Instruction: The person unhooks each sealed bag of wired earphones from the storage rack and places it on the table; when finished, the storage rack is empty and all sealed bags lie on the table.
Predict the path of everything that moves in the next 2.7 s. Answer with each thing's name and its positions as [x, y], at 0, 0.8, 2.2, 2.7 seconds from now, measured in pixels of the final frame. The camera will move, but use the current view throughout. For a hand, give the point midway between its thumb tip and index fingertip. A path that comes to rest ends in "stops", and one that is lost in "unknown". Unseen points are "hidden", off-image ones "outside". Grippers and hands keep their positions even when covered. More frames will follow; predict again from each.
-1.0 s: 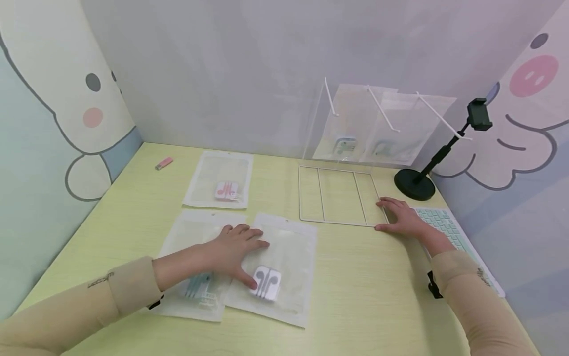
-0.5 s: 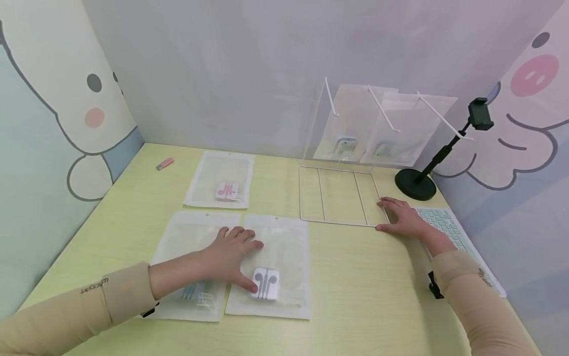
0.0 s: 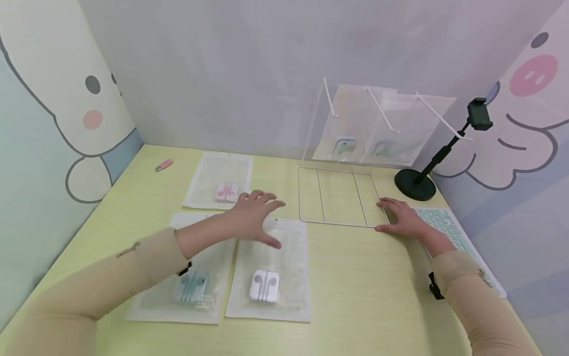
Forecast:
left hand: [283, 226] [301, 193] stops
right hand: [380, 218] [380, 218] [368, 153] [372, 131]

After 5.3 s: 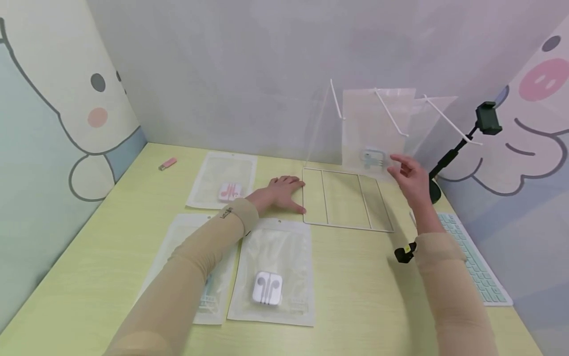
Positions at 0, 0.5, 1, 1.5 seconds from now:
sealed bag of blue earphones: [376, 133] [386, 136] [389, 137] [395, 141]
right hand: [394, 163] [406, 165] [415, 163] [422, 165]

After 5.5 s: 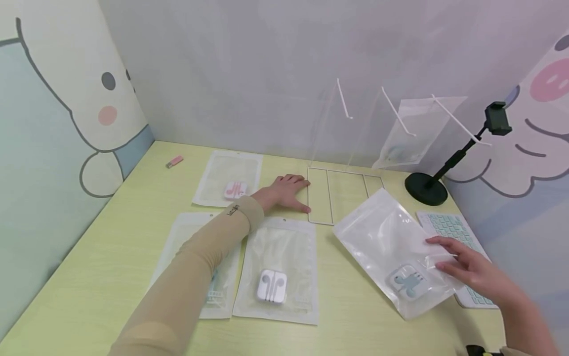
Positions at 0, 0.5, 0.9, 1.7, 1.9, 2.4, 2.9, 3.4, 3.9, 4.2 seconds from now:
sealed bag of blue earphones: [397, 252] [388, 269] [376, 281] [366, 279] stops
right hand: [438, 257] [420, 272] [399, 278] [390, 291] [388, 294] [388, 283] [405, 225] [427, 162] [438, 129] [439, 126]

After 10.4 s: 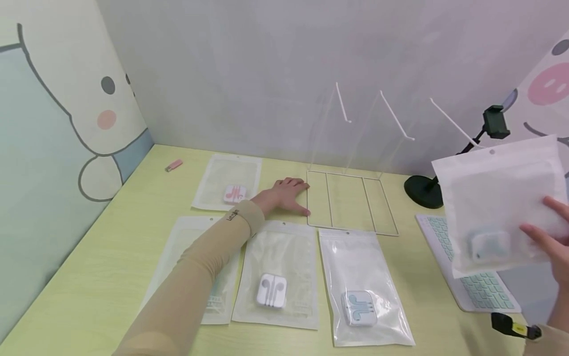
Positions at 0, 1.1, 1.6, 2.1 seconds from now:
sealed bag of pale blue earphones: [503, 205] [464, 259] [447, 273] [431, 282]
right hand: [545, 211] [498, 251] [478, 265] [458, 278]

